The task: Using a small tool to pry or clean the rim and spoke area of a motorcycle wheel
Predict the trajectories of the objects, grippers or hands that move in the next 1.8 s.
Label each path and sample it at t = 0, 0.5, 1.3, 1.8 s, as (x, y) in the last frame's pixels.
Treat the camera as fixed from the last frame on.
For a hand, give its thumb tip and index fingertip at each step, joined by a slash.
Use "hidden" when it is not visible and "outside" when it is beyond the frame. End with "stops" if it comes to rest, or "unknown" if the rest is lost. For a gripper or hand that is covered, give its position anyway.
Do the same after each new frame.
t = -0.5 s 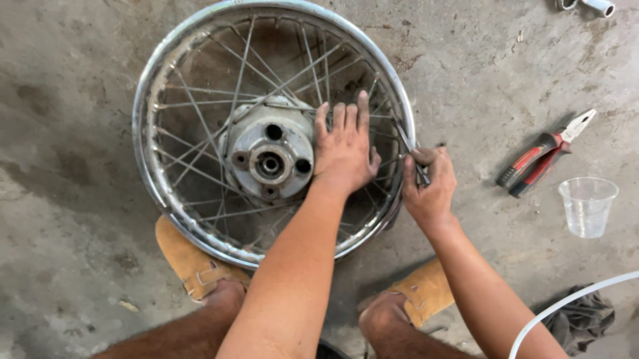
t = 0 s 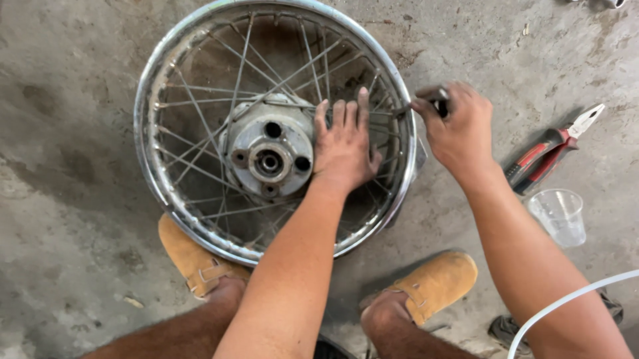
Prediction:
small metal wrench tool: (421, 103) (402, 155) (395, 150) (396, 150)
right hand: (411, 100)/(422, 96) (394, 166)/(398, 164) (393, 164)/(390, 166) (389, 157)/(393, 166)

